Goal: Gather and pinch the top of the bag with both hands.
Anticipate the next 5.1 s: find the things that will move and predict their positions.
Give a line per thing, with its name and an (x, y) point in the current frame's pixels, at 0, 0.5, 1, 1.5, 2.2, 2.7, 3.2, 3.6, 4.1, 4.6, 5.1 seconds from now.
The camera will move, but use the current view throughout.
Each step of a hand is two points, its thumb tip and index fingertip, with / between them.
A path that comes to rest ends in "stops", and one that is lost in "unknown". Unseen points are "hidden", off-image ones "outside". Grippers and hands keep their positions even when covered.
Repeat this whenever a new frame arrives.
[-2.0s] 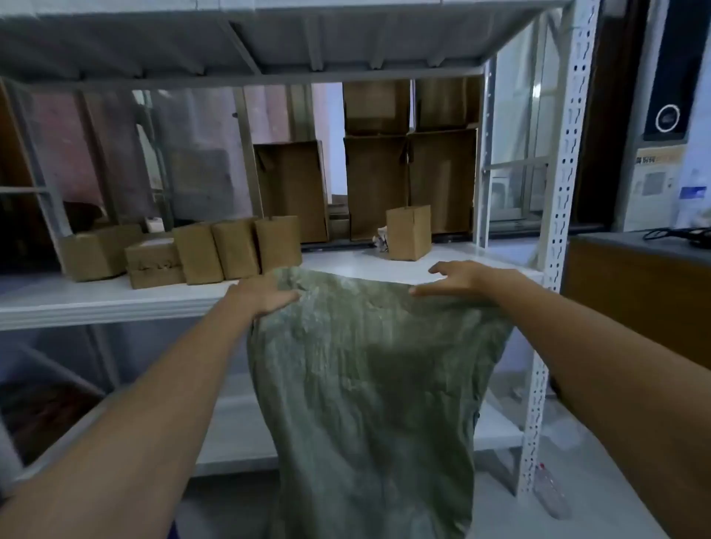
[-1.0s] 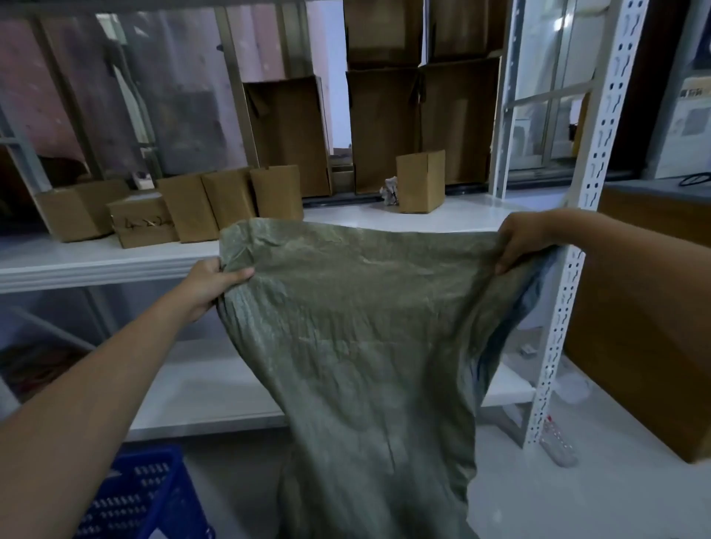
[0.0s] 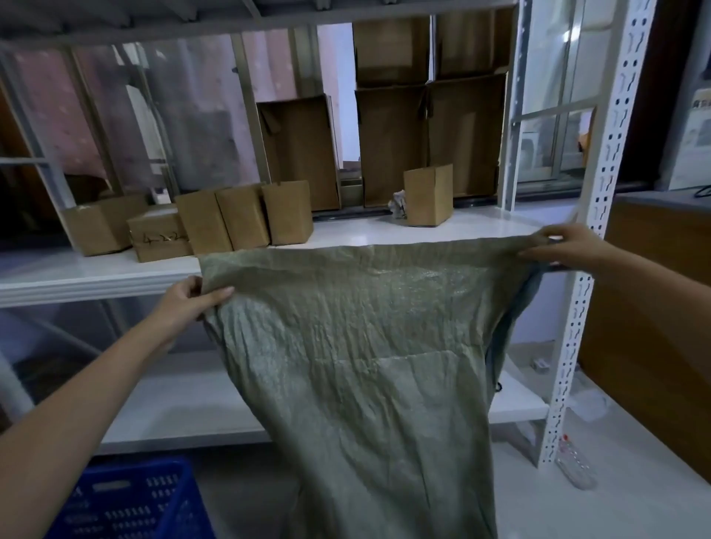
green woven bag: (383, 378) (379, 361) (383, 361) (380, 366) (377, 363) (381, 364) (380, 372) (379, 375) (377, 381) (381, 378) (385, 387)
left hand: (236, 286)/(225, 279) (276, 306)/(269, 304) (276, 290)/(267, 274) (285, 275)/(280, 267) (278, 262)/(278, 259) (320, 288)/(310, 275) (318, 272)/(313, 266) (332, 260)/(335, 265) (355, 294)/(344, 283) (358, 269)/(355, 271) (375, 262)/(363, 264)
right hand: (509, 262)/(520, 247) (460, 290)/(474, 280) (491, 271)/(482, 267) (460, 255)/(465, 269) (457, 265)/(462, 262) (466, 235)/(451, 245) (426, 262)/(424, 259) (425, 252)/(419, 245) (394, 274)/(398, 264) (411, 256)/(409, 250) (397, 264)/(385, 262)

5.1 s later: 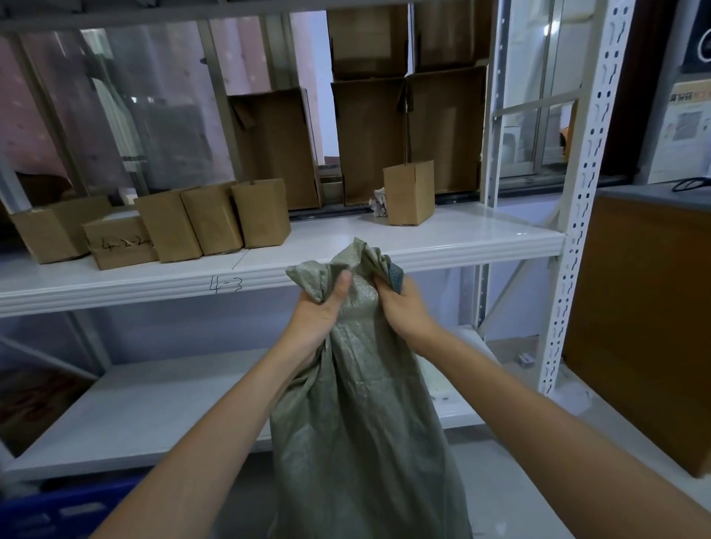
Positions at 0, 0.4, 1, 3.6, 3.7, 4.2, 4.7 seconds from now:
green woven bag: (361, 406) (360, 410) (352, 415) (360, 437) (359, 436) (344, 417) (332, 407)
left hand: (348, 270)/(337, 270) (363, 284)/(361, 275) (377, 280)/(350, 276) (350, 360)/(359, 364) (350, 358)/(357, 362) unknown
right hand: (373, 271)/(360, 269) (359, 263)/(351, 264) (305, 334)/(313, 291) (336, 316)/(352, 336) (331, 318)/(352, 337) (314, 316)/(321, 338) (306, 326)/(308, 319)

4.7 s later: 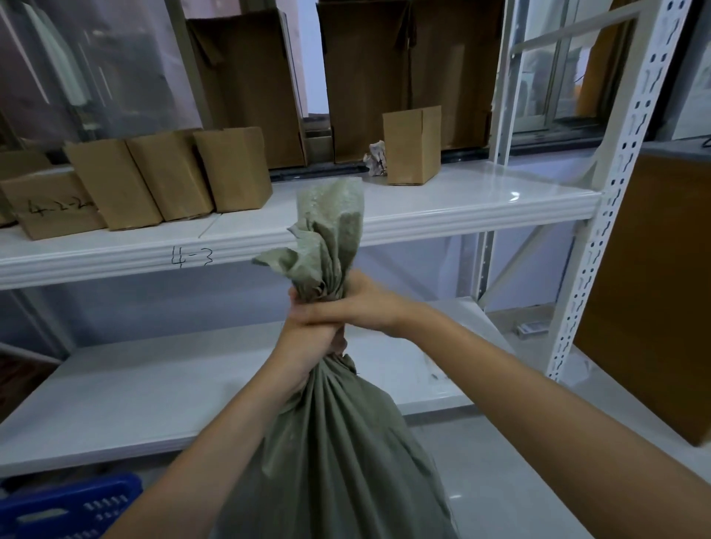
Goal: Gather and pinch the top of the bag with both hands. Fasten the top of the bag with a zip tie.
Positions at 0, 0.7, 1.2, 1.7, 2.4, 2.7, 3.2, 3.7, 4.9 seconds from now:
green woven bag: (331, 417) (338, 352) (332, 378) (334, 375) (333, 424) (347, 448) (345, 443) (348, 448) (348, 449)
white zip tie: hidden hidden hidden hidden hidden (424, 346) (396, 360) (373, 369) (372, 363)
left hand: (340, 308)/(340, 305) (334, 273)/(330, 316) (340, 275)/(334, 318) (342, 277)/(335, 321) (343, 287)/(330, 331) (357, 299)/(344, 351) (353, 325)/(342, 369) (353, 320)/(363, 367) (356, 316)/(355, 367)
right hand: (294, 312)/(297, 303) (426, 376)/(424, 377) (424, 385)/(422, 380) (426, 390)/(423, 382) (428, 325)/(426, 334) (426, 347)/(422, 351) (404, 355)/(409, 360) (390, 359)/(407, 364) (380, 360)/(383, 365)

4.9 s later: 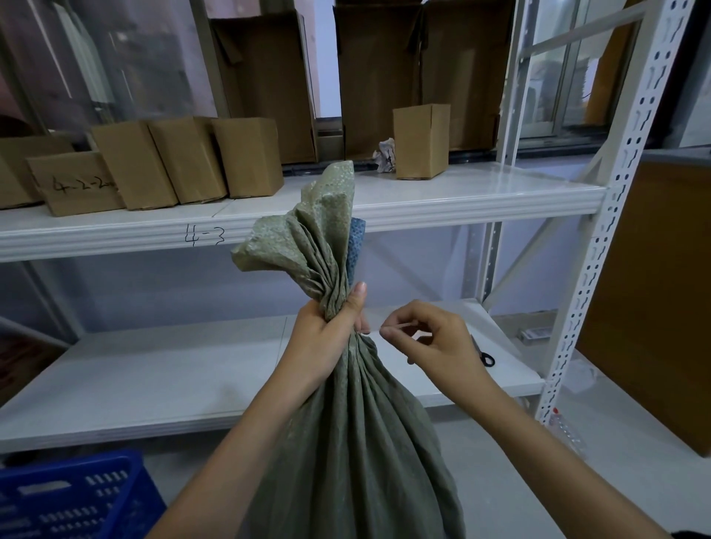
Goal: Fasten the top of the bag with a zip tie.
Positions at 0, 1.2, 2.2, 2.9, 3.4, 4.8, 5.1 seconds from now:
white zip tie: (375, 330) (373, 330) (355, 358) (365, 351) (348, 354) (343, 346) (344, 347)
left hand: (362, 281)/(359, 329) (362, 281)/(352, 323) (362, 287)/(357, 326) (361, 289)/(353, 331) (364, 289)/(383, 322) (312, 386)/(315, 365) (318, 377)/(327, 362)
right hand: (384, 328)/(386, 333) (375, 331)/(376, 332) (360, 349)/(352, 348) (372, 351)/(351, 344) (350, 354)/(345, 349) (348, 344)/(361, 354) (353, 340)/(367, 350)

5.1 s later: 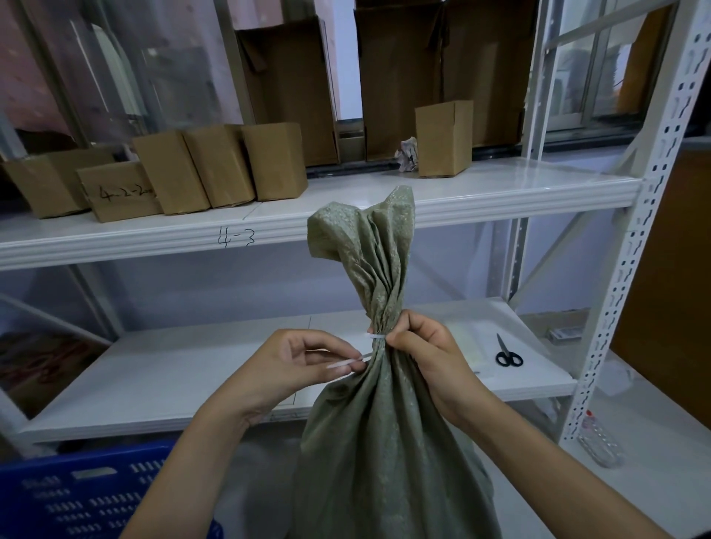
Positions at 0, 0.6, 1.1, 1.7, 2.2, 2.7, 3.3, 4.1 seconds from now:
green woven bag: (387, 406) (391, 404) (390, 404) (388, 406) (389, 409) (390, 412) (396, 410) (403, 407)
white zip tie: (374, 341) (382, 334) (389, 330) (386, 332) (382, 333) (378, 339) (386, 334) (393, 330)
left hand: (350, 370)/(357, 356) (377, 351)/(369, 357) (370, 339)/(371, 356) (375, 339)/(376, 351) (378, 340)/(376, 353) (377, 345)/(374, 358) (389, 345)/(374, 335) (387, 323)/(385, 335)
right hand: (382, 335)/(397, 344) (393, 336)/(402, 345) (395, 337)/(406, 343) (396, 336)/(404, 344) (385, 338)/(400, 344) (379, 345)/(396, 348) (387, 337)/(416, 338) (393, 335)/(406, 342)

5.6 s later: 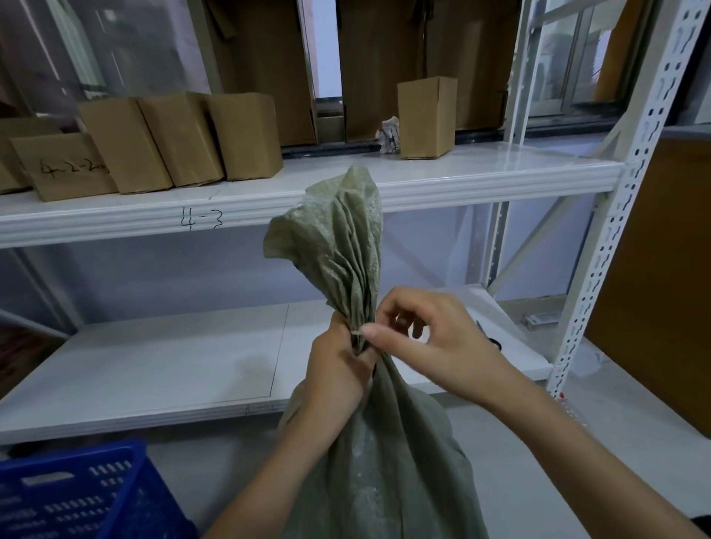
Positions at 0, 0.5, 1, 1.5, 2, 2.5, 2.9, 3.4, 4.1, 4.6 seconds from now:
green woven bag: (378, 411) (367, 403) (366, 404) (364, 403) (359, 400) stops
white zip tie: (358, 332) (362, 329) (360, 328) (358, 332) (366, 327) (371, 325) (368, 324) (364, 325) (356, 325) (354, 324)
left hand: (375, 330)/(366, 309) (387, 340)/(375, 308) (380, 323)/(373, 308) (378, 329)/(368, 309) (361, 323)/(355, 307) (357, 321)/(351, 304) (355, 319)/(347, 303) (357, 315)/(348, 303) (345, 304)/(343, 307) (335, 302)/(349, 307)
right hand: (368, 322)/(381, 333) (378, 322)/(379, 331) (377, 317)/(387, 332) (378, 316)/(389, 335) (397, 315)/(409, 333) (415, 314)/(425, 330) (407, 317)/(418, 335) stops

